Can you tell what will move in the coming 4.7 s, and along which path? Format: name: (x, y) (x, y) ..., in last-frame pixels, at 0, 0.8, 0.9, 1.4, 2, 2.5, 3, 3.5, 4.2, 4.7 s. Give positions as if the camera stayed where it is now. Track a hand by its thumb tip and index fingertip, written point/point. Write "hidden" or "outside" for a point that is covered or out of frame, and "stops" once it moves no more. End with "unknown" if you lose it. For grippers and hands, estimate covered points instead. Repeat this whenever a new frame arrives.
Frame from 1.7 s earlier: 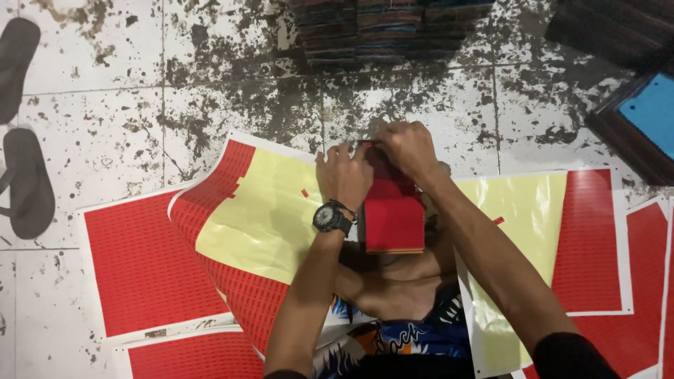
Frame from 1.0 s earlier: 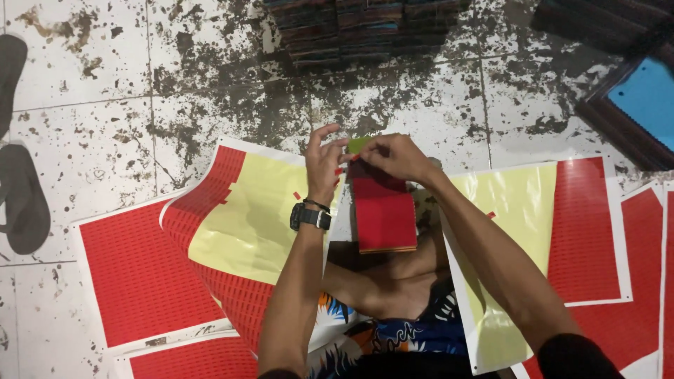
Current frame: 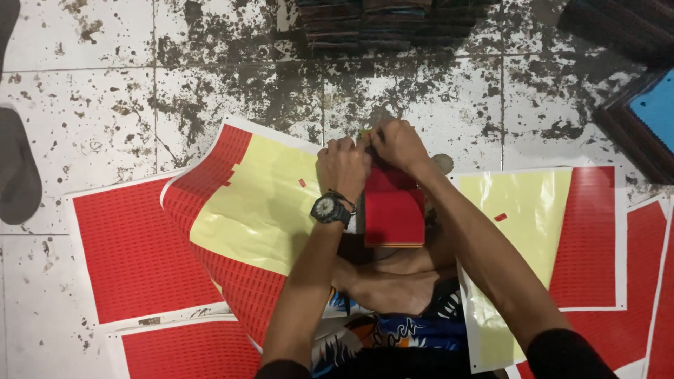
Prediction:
small red sticker: hidden (349, 156) (348, 152) (373, 151) (373, 138) (368, 137) (368, 137) (368, 136) hidden hidden
left hand: (362, 153)/(364, 141) (353, 126)/(352, 120) (352, 120)/(355, 114) (375, 116)/(375, 110) (353, 136)/(354, 136) (350, 142)/(352, 137) (362, 140)/(353, 128) (353, 133)/(348, 123) (363, 113)/(371, 110) (334, 125)/(335, 120)
right hand: (373, 138)/(379, 143) (384, 142)/(389, 145) (385, 153)/(389, 153) (383, 151)/(377, 153) (383, 139)/(382, 143) (377, 139)/(375, 142) (378, 146)/(380, 145) (381, 134)/(387, 138) (370, 161)/(367, 159) (376, 157)/(373, 155)

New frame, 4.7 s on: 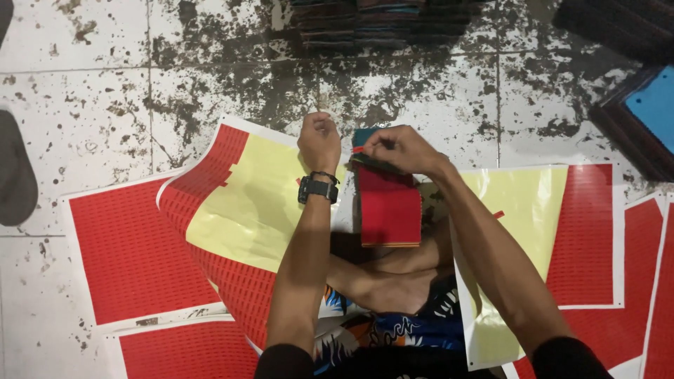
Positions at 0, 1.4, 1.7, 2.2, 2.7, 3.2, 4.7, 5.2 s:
small red sticker: (358, 149) (363, 134) hidden hidden hidden hidden hidden hidden
left hand: (327, 124)/(328, 118) (348, 134)/(336, 132) (324, 104)/(341, 98) (354, 102)/(369, 99) (349, 140)/(346, 132) (358, 139)/(345, 129) (352, 123)/(356, 125) (357, 139)/(365, 138)
right hand: (369, 155)/(366, 153) (377, 130)/(380, 136) (374, 172)/(372, 160) (365, 156)/(363, 155) (374, 137)/(373, 143) (376, 139)/(381, 124) (385, 149)/(384, 126) (407, 224)/(396, 211)

